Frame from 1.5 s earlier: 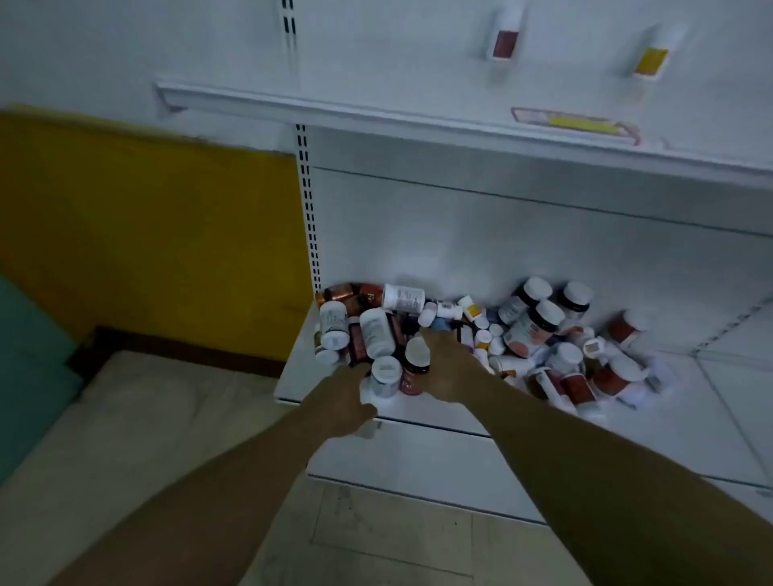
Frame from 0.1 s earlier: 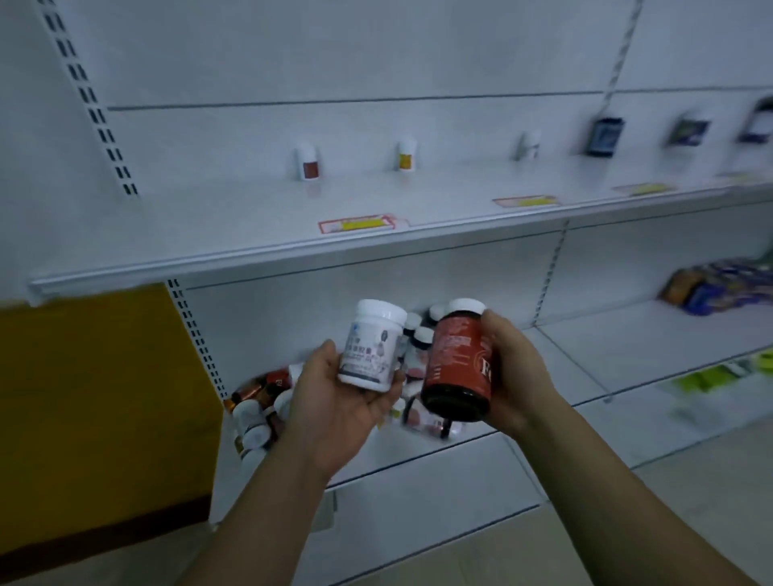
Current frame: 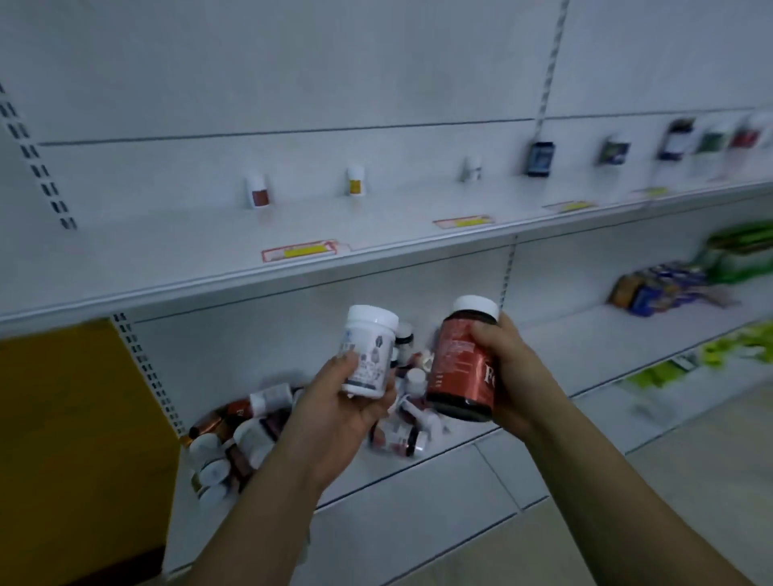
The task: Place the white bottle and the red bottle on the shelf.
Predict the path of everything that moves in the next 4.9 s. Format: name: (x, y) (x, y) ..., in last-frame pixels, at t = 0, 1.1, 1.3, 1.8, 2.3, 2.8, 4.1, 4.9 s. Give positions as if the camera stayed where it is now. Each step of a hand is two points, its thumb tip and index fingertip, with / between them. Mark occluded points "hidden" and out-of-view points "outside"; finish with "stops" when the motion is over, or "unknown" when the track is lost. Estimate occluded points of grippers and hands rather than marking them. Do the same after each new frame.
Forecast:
white bottle with grey-printed label: (368, 350) outside outside outside outside outside outside outside
dark red Fe bottle with white cap: (465, 359) outside outside outside outside outside outside outside
left hand: (352, 350)/(380, 350) outside outside outside outside outside outside outside
right hand: (460, 333)/(461, 310) outside outside outside outside outside outside outside

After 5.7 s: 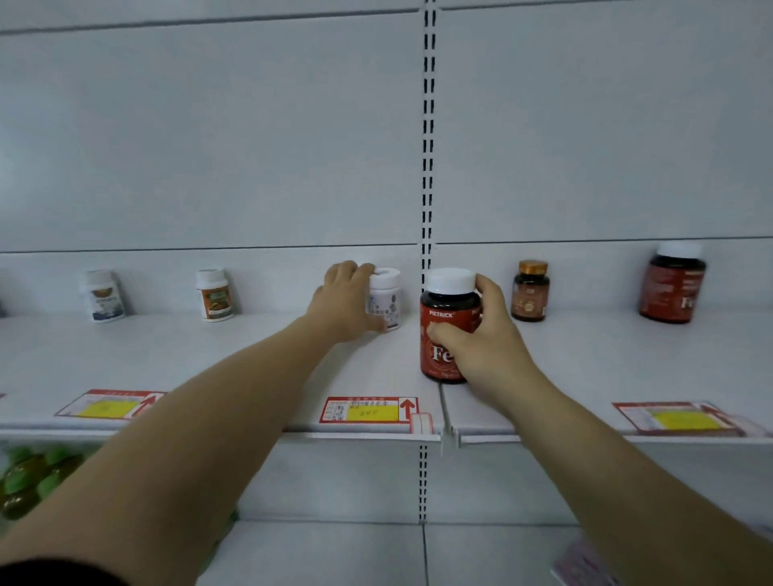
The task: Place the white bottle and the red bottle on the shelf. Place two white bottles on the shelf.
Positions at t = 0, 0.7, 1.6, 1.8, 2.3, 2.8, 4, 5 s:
white bottle with grey-printed label: (334, 310) (348, 296) (348, 296) (348, 296) (348, 296) hidden hidden hidden
dark red Fe bottle with white cap: (451, 326) (522, 290) (734, 302) (703, 289) (683, 283) (683, 283) hidden hidden
left hand: (388, 322)/(370, 264) (486, 353)/(481, 281) outside/(710, 347) (772, 369)/(710, 344) outside/(715, 333) (425, 453)/(380, 377) outside outside
right hand: (429, 324)/(458, 274) (508, 281)/(533, 247) (769, 303)/(766, 264) (736, 297)/(735, 263) (733, 274)/(757, 226) (404, 358)/(388, 286) outside outside

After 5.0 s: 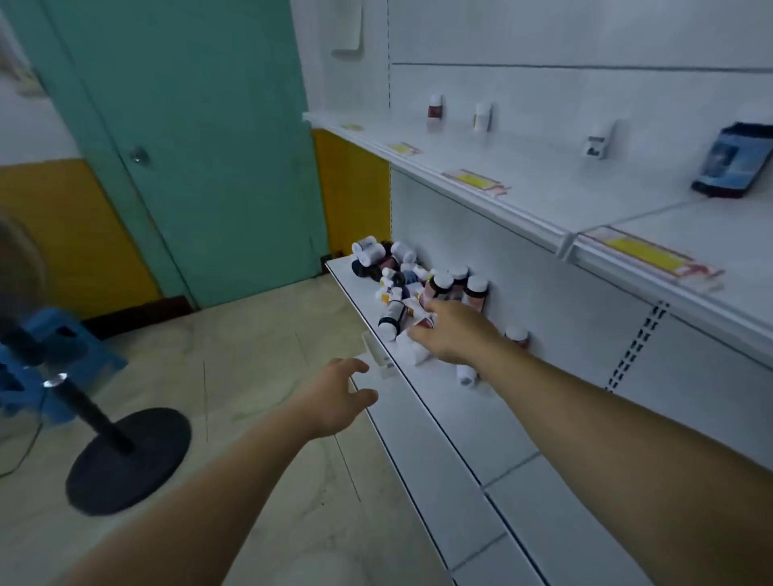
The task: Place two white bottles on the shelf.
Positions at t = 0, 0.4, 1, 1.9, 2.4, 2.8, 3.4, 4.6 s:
white bottle with grey-printed label: (364, 245) (364, 245) (364, 245) (370, 244) (339, 187) (295, 166) (187, 161) hidden
white bottle with grey-printed label: (372, 255) (372, 255) (372, 255) (375, 249) (340, 196) (295, 195) (158, 242) hidden
left hand: (375, 388)/(366, 363) (318, 286)/(319, 276) (325, 241)/(327, 238) (368, 247)/(375, 240) (329, 190)/(354, 179) (285, 176)/(308, 145) (160, 179)/(202, 123) unknown
right hand: (409, 327)/(424, 313) (348, 254)/(367, 256) (353, 238)/(368, 242) (366, 241)/(385, 250) (333, 182)/(347, 191) (285, 185)/(299, 184) (131, 227)/(175, 220) unknown

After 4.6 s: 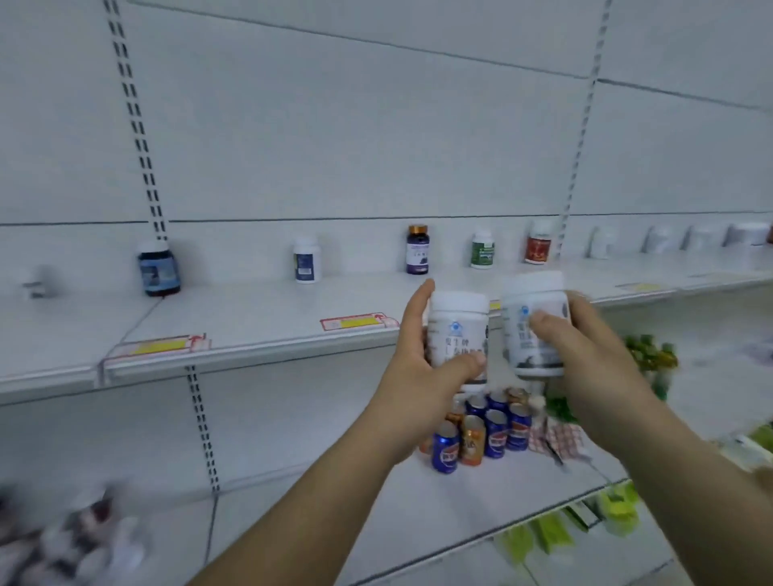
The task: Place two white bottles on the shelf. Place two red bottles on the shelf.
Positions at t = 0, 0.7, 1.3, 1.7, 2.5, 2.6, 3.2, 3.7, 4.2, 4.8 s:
white bottle with grey-printed label: (459, 338) (722, 266) outside outside outside outside outside (765, 236) outside hidden
white bottle with grey-printed label: (536, 324) outside outside outside outside outside outside outside outside hidden
left hand: (479, 352)/(439, 276) (756, 272)/(726, 223) outside outside outside outside (772, 247)/(759, 223) (765, 243)/(744, 230) outside outside
right hand: (530, 308)/(527, 292) outside/(768, 236) outside outside outside outside outside/(772, 224) (768, 239)/(757, 222) outside outside

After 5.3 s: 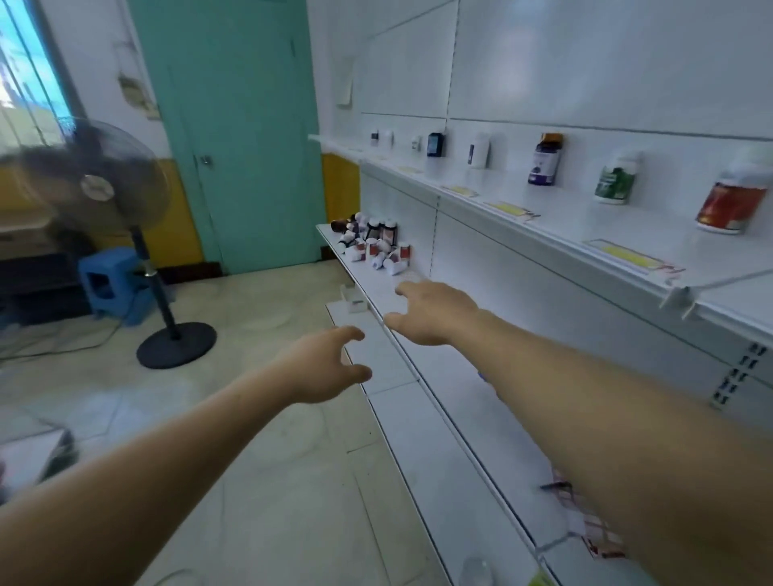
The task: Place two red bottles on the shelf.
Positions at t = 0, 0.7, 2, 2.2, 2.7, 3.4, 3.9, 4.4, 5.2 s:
white bottle with red heartbeat label: hidden hidden (359, 245) (359, 248) (349, 247) (314, 178) (305, 156) (298, 153) (358, 150)
white bottle with red heartbeat label: hidden hidden (362, 244) (361, 258) (358, 252) (314, 174) (302, 162) (289, 156) (342, 148)
left hand: (372, 367)/(364, 328) (309, 277)/(307, 271) (347, 257)/(359, 248) (353, 257)/(358, 252) (350, 239)/(350, 236) (310, 169)/(323, 171) (298, 149)/(315, 149) (287, 157)/(308, 144) (349, 167)/(369, 134)
right hand: (386, 313)/(398, 291) (335, 263)/(348, 260) (363, 246)/(370, 241) (355, 265)/(369, 256) (357, 252)/(358, 256) (321, 174)/(321, 177) (306, 153)/(321, 165) (292, 151)/(314, 150) (351, 140)/(364, 129)

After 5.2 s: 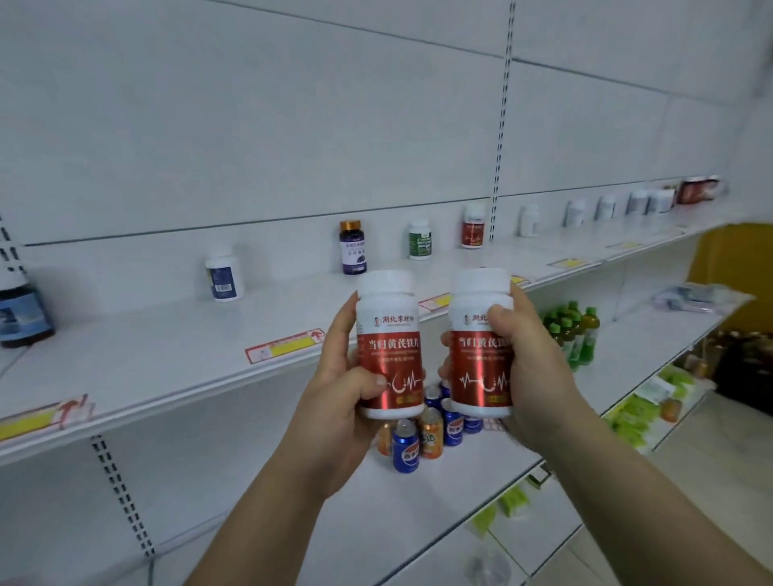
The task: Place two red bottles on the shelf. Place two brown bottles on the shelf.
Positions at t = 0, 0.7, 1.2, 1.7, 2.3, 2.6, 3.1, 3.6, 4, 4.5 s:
white bottle with red heartbeat label: (389, 344) (386, 311) (562, 240) (599, 215) (536, 225) (522, 225) (509, 221) (535, 209) (535, 209) hidden
white bottle with red heartbeat label: (482, 342) (496, 274) (659, 221) (653, 204) (571, 205) (538, 213) (521, 212) (541, 208) (541, 208) hidden
left hand: (386, 398)/(381, 299) (381, 356)/(322, 273) (551, 273)/(520, 217) (590, 236)/(574, 194) (521, 241)/(495, 216) (506, 243)/(482, 219) (493, 238)/(475, 223) (506, 231)/(475, 217) (504, 273)/(466, 257) outside
right hand: (480, 312)/(469, 278) (400, 256)/(389, 246) (588, 218)/(584, 203) (620, 199)/(618, 189) (524, 210)/(518, 198) (501, 219)/(496, 207) (490, 225)/(485, 207) (501, 195)/(491, 176) (471, 234)/(435, 212) outside

